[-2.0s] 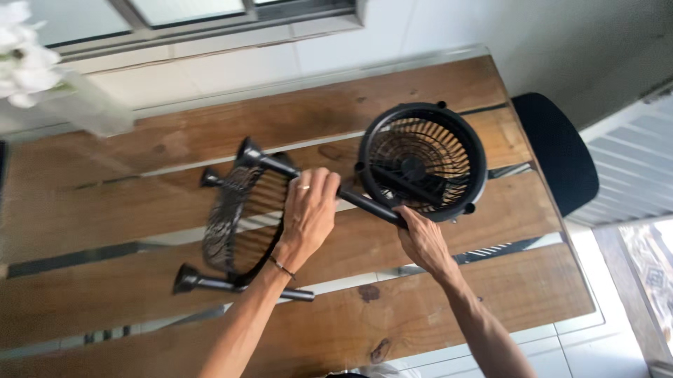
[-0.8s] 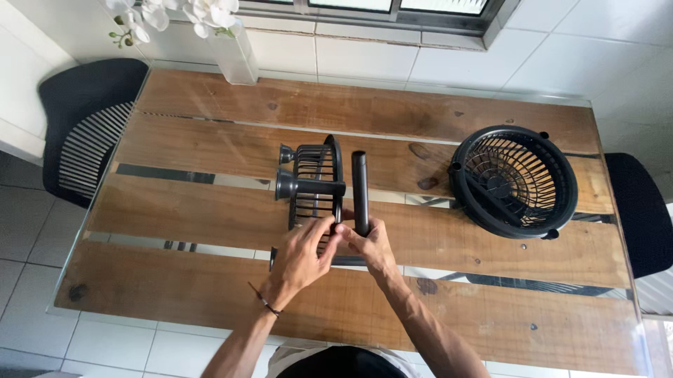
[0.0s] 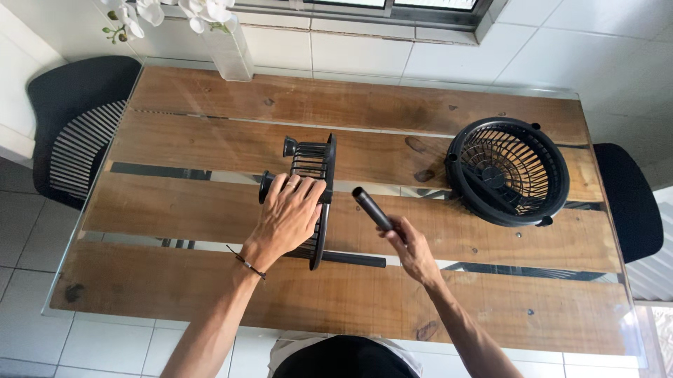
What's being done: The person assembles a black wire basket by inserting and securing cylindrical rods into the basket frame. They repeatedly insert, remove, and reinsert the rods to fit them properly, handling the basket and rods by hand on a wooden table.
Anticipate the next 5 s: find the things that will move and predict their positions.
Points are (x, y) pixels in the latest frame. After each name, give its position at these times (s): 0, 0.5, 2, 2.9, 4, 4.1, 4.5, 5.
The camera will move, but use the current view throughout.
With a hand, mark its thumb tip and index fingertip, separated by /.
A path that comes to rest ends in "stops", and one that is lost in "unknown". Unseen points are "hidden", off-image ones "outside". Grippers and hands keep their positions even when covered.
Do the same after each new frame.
black wire basket with feet: (309, 202) (305, 201) (303, 199) (303, 203) (302, 208) (302, 208) (301, 213) (298, 213)
black cylindrical rod: (380, 215) (377, 227) (370, 213) (368, 204) stops
left hand: (318, 207)/(319, 185) (316, 206)/(317, 184) (312, 205)/(314, 181) (316, 207)/(311, 188) (319, 202)/(310, 188) (317, 200)/(311, 188) (316, 197)/(313, 192) (312, 193)/(311, 188)
right hand: (386, 231)/(385, 218) (382, 248)/(411, 194) (388, 223)/(369, 204) (371, 215)/(368, 192) (369, 207)/(379, 193) (369, 208)/(380, 196) (367, 209)/(381, 203) (363, 208)/(378, 209)

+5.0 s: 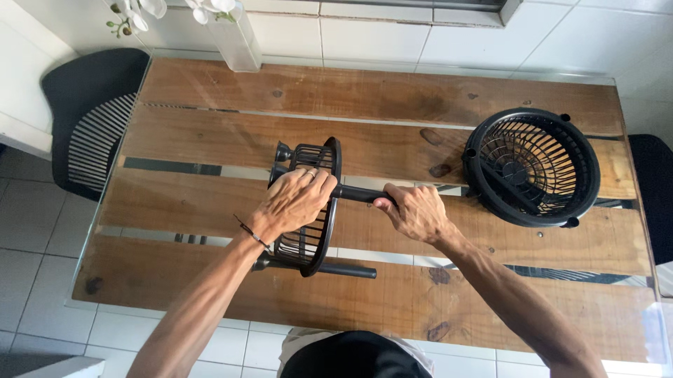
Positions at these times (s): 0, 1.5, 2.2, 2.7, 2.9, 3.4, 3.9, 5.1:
black wire basket with feet: (308, 207) (312, 175) (344, 184) (339, 185) (341, 182) (335, 185) stops
black cylindrical rod: (379, 196) (366, 219) (370, 250) stops
black cylindrical rod: (507, 188) (507, 188) (507, 188) (507, 188) (507, 188) (507, 188) (507, 187) (427, 206)
left hand: (322, 186)/(321, 181) (316, 215)/(320, 201) (314, 252)/(325, 240) (324, 256)/(325, 251) (348, 275)/(350, 270) (462, 228)/(471, 207) (497, 206)/(497, 188) (399, 200)/(400, 178)
right hand: (375, 203)/(390, 204) (364, 233)/(372, 210) (357, 254)/(359, 239) (361, 258)/(363, 239) (364, 257)/(368, 236) (468, 233)/(482, 217) (520, 209)/(521, 200) (437, 222)/(434, 200)

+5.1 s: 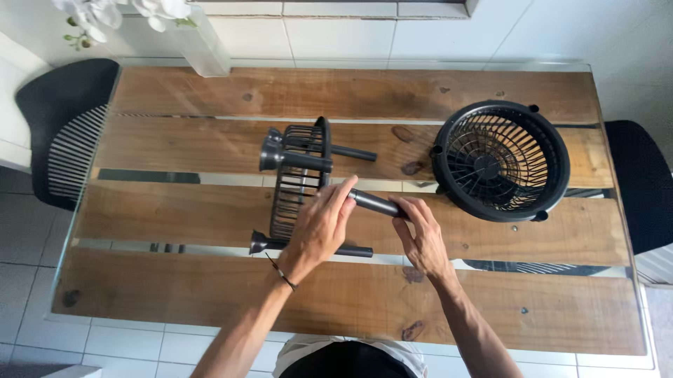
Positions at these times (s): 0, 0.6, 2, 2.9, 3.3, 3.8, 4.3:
black wire basket with feet: (301, 184) (301, 184) (270, 190) (274, 197) (280, 192) (274, 201) (279, 199)
black cylindrical rod: (345, 250) (345, 250) (310, 252) (315, 259) (312, 257) (312, 263) (308, 261)
black cylindrical rod: (381, 206) (368, 202) (332, 206) (321, 206) (332, 204) (326, 205) (327, 209)
left hand: (352, 201)/(352, 178) (344, 206)/(347, 186) (287, 193)/(274, 183) (286, 201)/(276, 186) (292, 201)/(283, 185) (295, 205)/(281, 184) (290, 205)/(279, 192)
right hand: (396, 220)/(392, 198) (379, 223)/(381, 205) (351, 226)/(351, 200) (347, 220)/(340, 197) (348, 219)/(354, 201) (339, 215)/(348, 199) (331, 220)/(355, 217)

